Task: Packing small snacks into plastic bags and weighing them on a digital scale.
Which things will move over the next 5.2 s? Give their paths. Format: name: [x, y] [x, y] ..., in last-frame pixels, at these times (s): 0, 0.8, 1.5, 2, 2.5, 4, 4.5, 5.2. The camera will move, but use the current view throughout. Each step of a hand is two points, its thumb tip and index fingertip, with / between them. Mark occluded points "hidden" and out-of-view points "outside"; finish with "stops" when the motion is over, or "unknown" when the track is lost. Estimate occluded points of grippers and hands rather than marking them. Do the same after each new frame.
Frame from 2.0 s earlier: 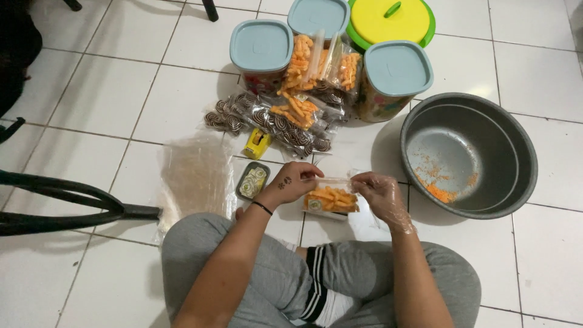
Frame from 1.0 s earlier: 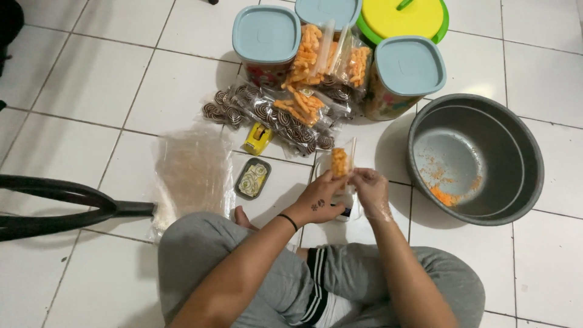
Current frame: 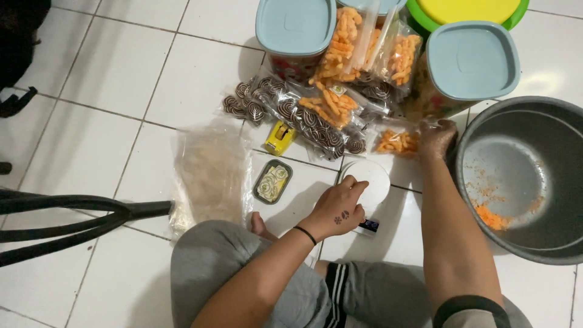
empty clear plastic bag: hidden hidden hidden hidden [202, 176] [208, 174] [204, 176] [340, 207]
left hand: [357, 206]/[364, 184] [324, 206]/[324, 188] [205, 210]/[199, 194] [210, 214]/[201, 195] [188, 194]/[193, 205] [189, 187]/[196, 199] [202, 213]/[205, 214] [317, 184]/[314, 199]
right hand: [426, 119]/[444, 120] [368, 178]/[374, 165] [232, 201]/[218, 186] [222, 200]/[223, 193] [211, 194]/[207, 175] [222, 154]/[225, 155] [236, 151]/[237, 153] [363, 186]/[365, 185]

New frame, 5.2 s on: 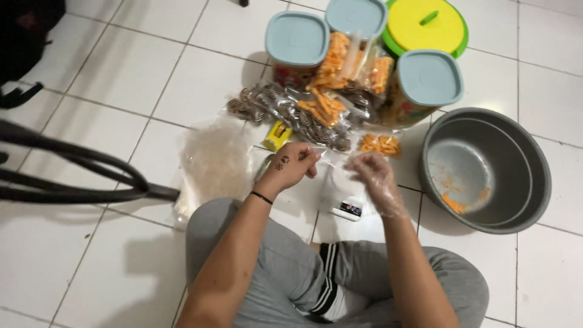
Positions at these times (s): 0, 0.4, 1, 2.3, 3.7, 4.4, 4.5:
empty clear plastic bag: [335, 178] [347, 168] [342, 168] [337, 174] [337, 172] [326, 157] [326, 156]
tall plastic container of pale yellow snacks: [414, 101] [423, 101] [437, 94] [426, 206] stops
light blue container lid: [430, 78] [438, 79] [458, 69] [454, 202] stops
left hand: [317, 157]/[314, 170] [330, 157]/[329, 165] [331, 158]/[326, 168] [327, 159]/[324, 168] [323, 158]/[324, 162] [305, 149]/[310, 136] [307, 151]/[312, 135]
right hand: [354, 160]/[356, 161] [448, 91]/[442, 110] [455, 96]/[454, 96] [508, 218]/[505, 240] [470, 181]/[487, 178] [374, 186]/[375, 171] [355, 190]/[367, 166]

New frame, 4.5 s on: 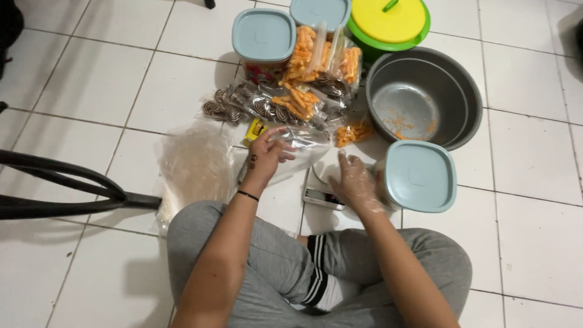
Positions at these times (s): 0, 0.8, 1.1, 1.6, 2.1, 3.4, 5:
empty clear plastic bag: [299, 149] [318, 156] [315, 157] [326, 176] [330, 179] [324, 176] [335, 170]
left hand: [280, 145]/[283, 130] [290, 145]/[297, 131] [295, 152]/[305, 144] [307, 178]/[309, 179] [334, 178]/[321, 189] [328, 185]/[327, 192] [344, 197]/[336, 210]
right hand: [332, 178]/[341, 154] [320, 190]/[340, 171] [365, 166]/[340, 162] [339, 188]/[338, 183] [337, 189]/[336, 189] [338, 191]/[337, 196] [332, 168]/[327, 168]

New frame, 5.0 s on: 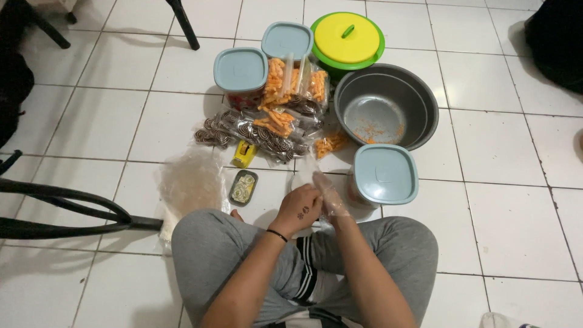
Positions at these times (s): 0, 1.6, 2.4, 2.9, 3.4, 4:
empty clear plastic bag: [312, 176] [288, 194] [309, 184] [314, 177] [310, 187] [356, 199]
left hand: [320, 196]/[314, 208] [468, 326]/[475, 321] [300, 179]/[306, 182] [284, 177]/[290, 183] [295, 183]/[302, 187] [360, 176]/[351, 187]
right hand: [309, 174]/[308, 177] [301, 183]/[295, 186] [312, 195]/[310, 172] [323, 186]/[316, 176] [387, 162]/[394, 138] [374, 157]/[390, 152]

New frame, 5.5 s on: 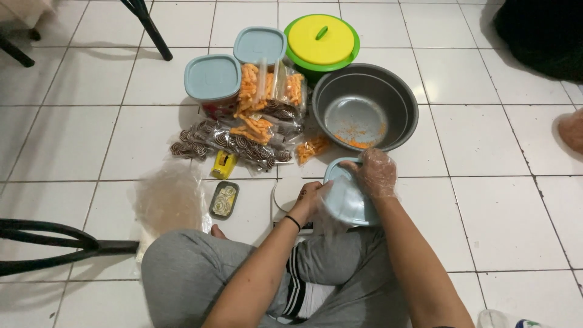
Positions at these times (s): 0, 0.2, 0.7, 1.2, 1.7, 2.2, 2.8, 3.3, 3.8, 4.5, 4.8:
empty clear plastic bag: [333, 208] [330, 208] [321, 204] [325, 204] [324, 203] [314, 202] [318, 202] [316, 207] [329, 205] [288, 193] [290, 191]
tall plastic container of pale yellow snacks: [349, 202] [349, 201] [348, 201] [350, 200] [349, 201] [344, 199] [350, 201] [351, 204] [355, 197] [322, 164] [329, 164]
light blue container lid: [354, 191] [354, 191] [353, 190] [356, 190] [355, 190] [349, 189] [356, 189] [357, 192] [376, 185] [385, 193] [350, 203]
left hand: [333, 181]/[326, 196] [323, 174]/[329, 194] [323, 177]/[318, 187] [312, 183]/[317, 187] [317, 179]/[325, 186] [314, 175]/[319, 189] [319, 181]/[323, 185] [326, 178]/[334, 175] [331, 198]/[337, 186] [299, 161]/[306, 170] [307, 154]/[305, 160]
right hand: [342, 163]/[363, 160] [341, 163]/[365, 161] [337, 162]/[365, 160] [339, 163]/[366, 159] [339, 161]/[362, 158] [321, 177]/[333, 157] [328, 153]/[341, 157] [337, 149]/[346, 157] [355, 131]/[376, 151] [402, 179]/[409, 180] [368, 183]/[370, 176]

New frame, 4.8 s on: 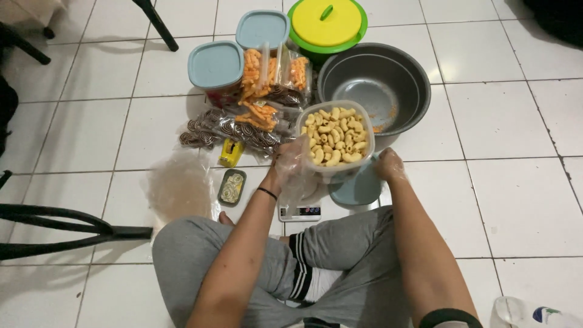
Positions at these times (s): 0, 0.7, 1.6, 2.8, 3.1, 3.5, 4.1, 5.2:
empty clear plastic bag: [294, 173] [321, 175] [281, 186] [279, 180] [284, 179] [279, 183] [280, 180] [283, 173]
tall plastic container of pale yellow snacks: [333, 144] [355, 158] [353, 163] stops
light blue container lid: [357, 185] [290, 166] stops
left hand: [310, 135]/[309, 141] [330, 162]/[332, 163] [265, 165]/[267, 177] [251, 169]/[259, 174] [255, 172]/[262, 173] [259, 172]/[264, 173] [260, 173]/[264, 174] [266, 177]/[269, 177]
right hand: [376, 164]/[379, 157] [387, 142]/[381, 150] [294, 188]/[300, 178] [297, 176]/[295, 181] [309, 185]/[298, 179] [287, 197]/[281, 181] [284, 204]/[279, 181] [337, 170]/[347, 143]

